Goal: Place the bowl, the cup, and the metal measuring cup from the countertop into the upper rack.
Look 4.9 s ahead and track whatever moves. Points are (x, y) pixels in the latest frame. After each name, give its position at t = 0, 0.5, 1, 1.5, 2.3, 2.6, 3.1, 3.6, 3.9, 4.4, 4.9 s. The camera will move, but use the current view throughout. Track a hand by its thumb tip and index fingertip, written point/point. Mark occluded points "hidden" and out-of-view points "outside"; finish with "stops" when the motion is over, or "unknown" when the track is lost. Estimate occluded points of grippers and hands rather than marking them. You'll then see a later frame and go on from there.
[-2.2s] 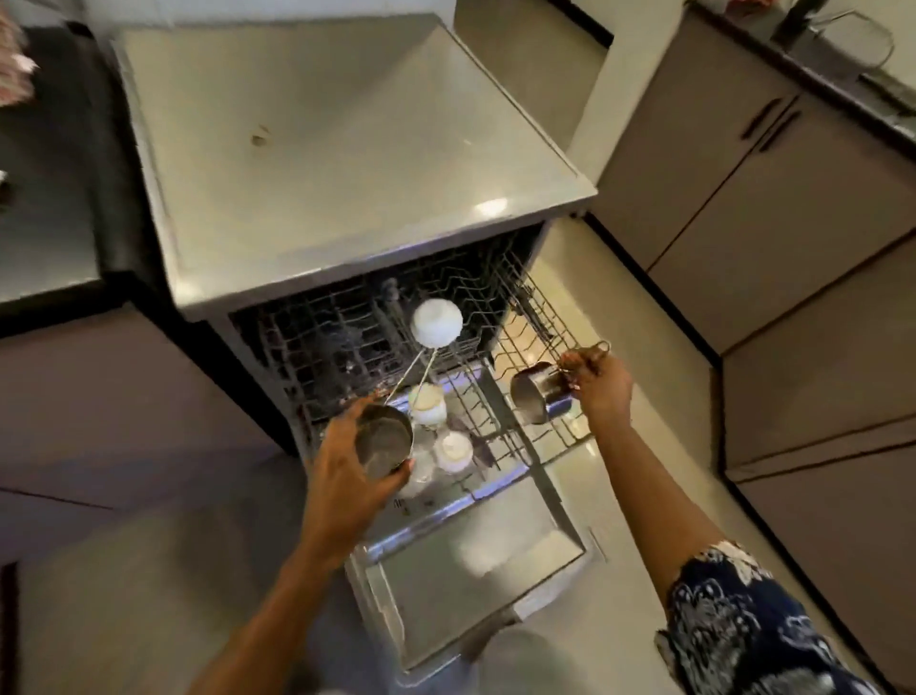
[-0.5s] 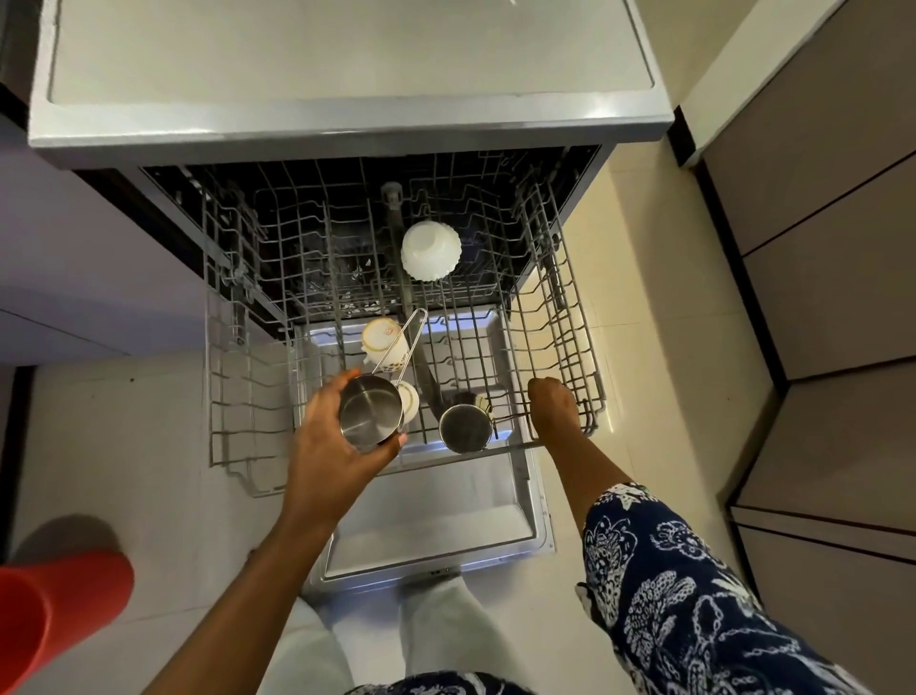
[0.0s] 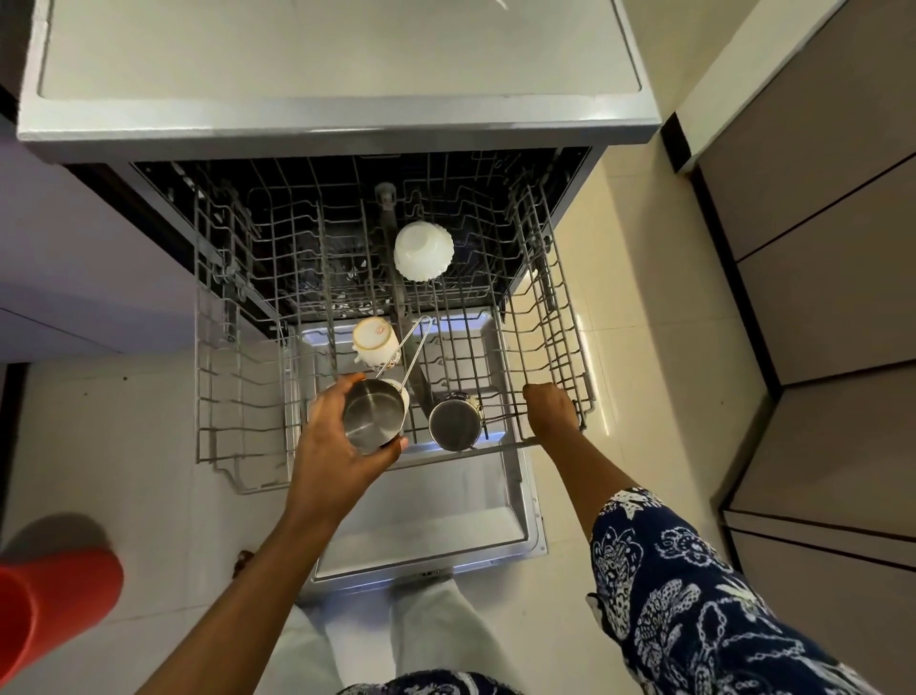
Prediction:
small metal measuring cup: (374, 414) (419, 408) (420, 412) (455, 343) (451, 341) (445, 356) (438, 358) (448, 355) stops
left hand: (406, 442)/(363, 373) (449, 440)/(404, 361) (417, 411)/(407, 386) (390, 458)/(360, 419) (388, 458)/(360, 427) (389, 459)/(361, 428) (388, 459)/(361, 432) (389, 461)/(361, 431) (389, 461)/(362, 430) (252, 427)/(246, 387) outside
right hand: (535, 411)/(531, 397) (490, 382)/(473, 378) (512, 376)/(500, 369) (535, 342)/(526, 340) (522, 352)/(513, 348) (523, 354)/(514, 349) (523, 356)/(512, 350) (519, 364)/(515, 354) (523, 371)/(523, 351) (384, 389)/(378, 370) outside

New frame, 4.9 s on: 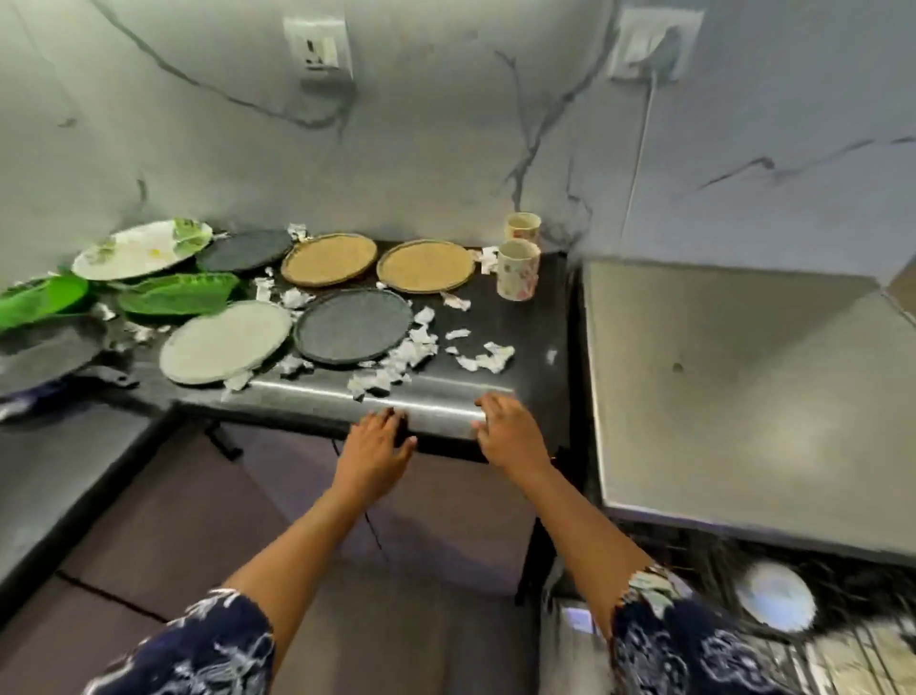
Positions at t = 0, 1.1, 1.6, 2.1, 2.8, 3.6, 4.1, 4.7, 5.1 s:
red floral mug: (518, 269) (517, 271) (469, 237) (442, 236) (452, 450) outside outside outside outside
red floral mug: (522, 228) (522, 228) (521, 229) (523, 222) (593, 471) (789, 684) (705, 664) (675, 668) (681, 666)
left hand: (416, 436)/(399, 415) (523, 280)/(492, 248) (486, 241)/(463, 223) (453, 232)/(432, 220) (451, 461)/(461, 419) outside/(639, 662) outside outside/(620, 689) outside/(612, 675)
right hand: (478, 428)/(482, 410) (540, 292)/(534, 271) (520, 252)/(541, 236) (503, 236)/(537, 217) (569, 480)/(627, 452) outside/(823, 675) outside/(720, 632) (671, 690)/(691, 617) (679, 685)/(700, 629)

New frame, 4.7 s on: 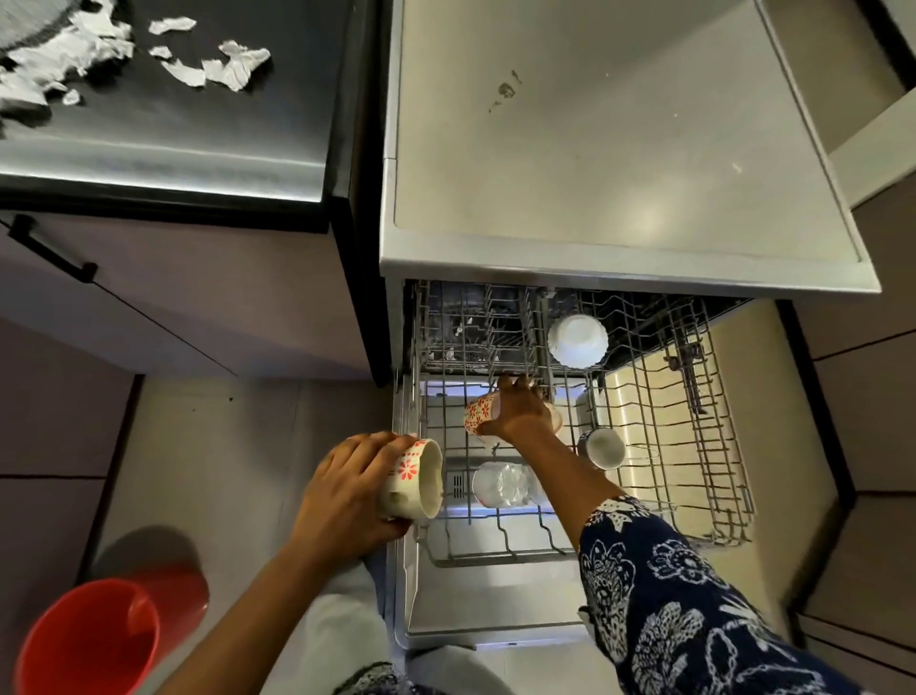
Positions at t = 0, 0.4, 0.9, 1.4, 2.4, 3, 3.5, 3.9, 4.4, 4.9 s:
red floral mug: (412, 479) (404, 471) (437, 454) (495, 436) (493, 349) (492, 353) (521, 359) stops
left hand: (414, 535)/(406, 442) (407, 517)/(398, 433) (454, 493)/(423, 419) (473, 444)/(434, 408) (449, 426)/(420, 380) (446, 428)/(421, 383) (446, 428)/(422, 384) (511, 542)/(468, 485) (520, 613)/(467, 558) (515, 584)/(489, 553)
right hand: (475, 431)/(503, 372) (481, 426)/(507, 380) (483, 454)/(462, 461) (526, 436)/(514, 437) (474, 347)/(515, 314) (486, 345)/(522, 322) (517, 384)/(541, 353) (610, 497)/(614, 469) (640, 571)/(655, 525) (627, 555)/(658, 530)

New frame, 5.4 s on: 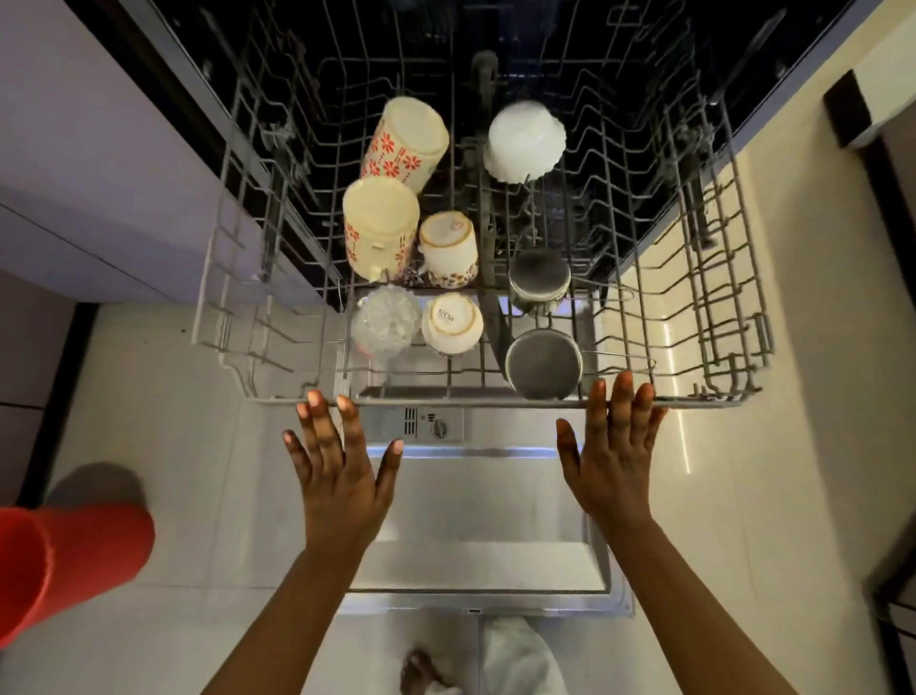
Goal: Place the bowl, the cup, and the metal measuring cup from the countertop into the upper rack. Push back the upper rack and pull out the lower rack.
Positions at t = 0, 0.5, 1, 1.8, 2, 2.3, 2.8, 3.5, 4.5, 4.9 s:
upper dishwasher rack: (484, 236) (489, 153) (485, 109) (488, 73) (486, 63) (489, 49) (502, 75) stops
lower dishwasher rack: hidden hidden (493, 218) (493, 218) (493, 218) (493, 218) (493, 218) (475, 237) (469, 375) (471, 428)
left hand: (399, 440)/(337, 394) (410, 340)/(353, 282) (406, 277)/(361, 214) (406, 240)/(383, 176) (405, 229)/(381, 163) (415, 193)/(392, 126) (423, 238)/(415, 166) (434, 287)/(411, 240) (428, 506)/(403, 457) (428, 578)/(401, 529)
right hand: (562, 417)/(604, 375) (568, 318)/(605, 256) (567, 274)/(581, 213) (599, 247)/(636, 178) (593, 240)/(632, 168) (589, 204)/(633, 127) (600, 236)/(626, 158) (514, 295)/(526, 245) (519, 504)/(524, 472) (517, 576)/(529, 539)

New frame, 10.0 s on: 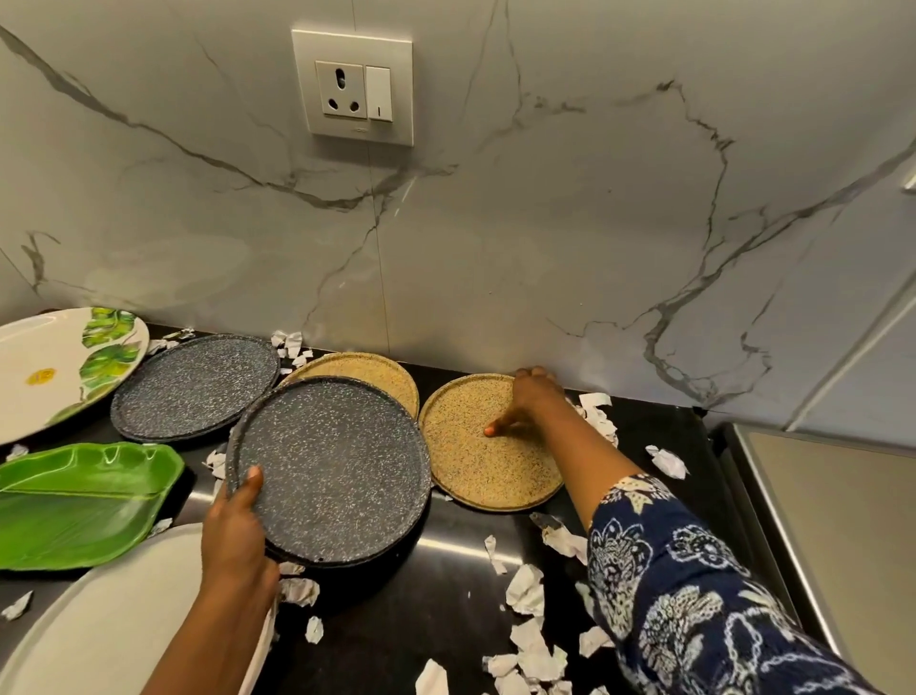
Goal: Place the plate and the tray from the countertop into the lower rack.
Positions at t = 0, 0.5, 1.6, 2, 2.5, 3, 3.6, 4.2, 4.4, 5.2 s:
gray speckled plate: (329, 470) (312, 473) hidden hidden outside outside outside outside hidden outside
tan speckled plate: (491, 441) (497, 440) hidden hidden outside outside outside outside stops
left hand: (259, 469)/(263, 455) (230, 461)/(236, 443) unknown
right hand: (483, 432)/(521, 375) (497, 365)/(521, 343) unknown

